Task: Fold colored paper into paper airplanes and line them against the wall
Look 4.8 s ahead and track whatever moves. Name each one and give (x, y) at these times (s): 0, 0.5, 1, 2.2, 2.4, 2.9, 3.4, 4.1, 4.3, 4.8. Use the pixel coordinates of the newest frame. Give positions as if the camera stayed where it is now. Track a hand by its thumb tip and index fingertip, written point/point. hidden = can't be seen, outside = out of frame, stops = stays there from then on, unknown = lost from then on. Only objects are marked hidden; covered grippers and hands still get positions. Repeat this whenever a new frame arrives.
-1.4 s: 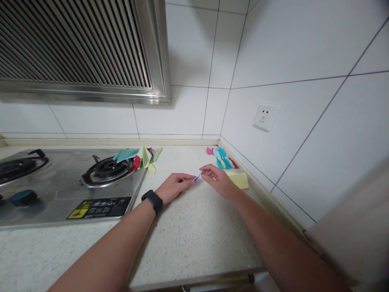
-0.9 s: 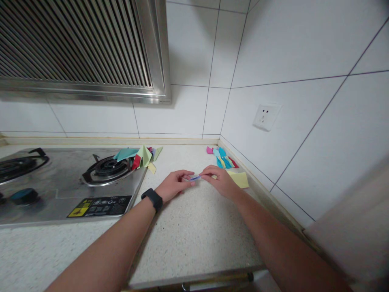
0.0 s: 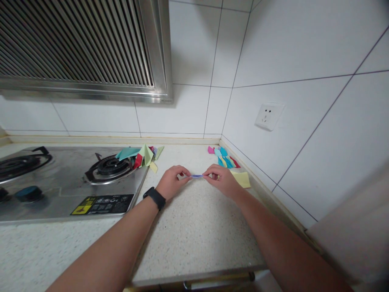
right hand: (205, 177)/(204, 176) (205, 177)/(204, 177) (205, 178)/(203, 178) (203, 180)/(203, 181) (204, 180)/(202, 179) (206, 180)/(204, 177) (204, 180)/(202, 179) (200, 183)/(198, 184) stops

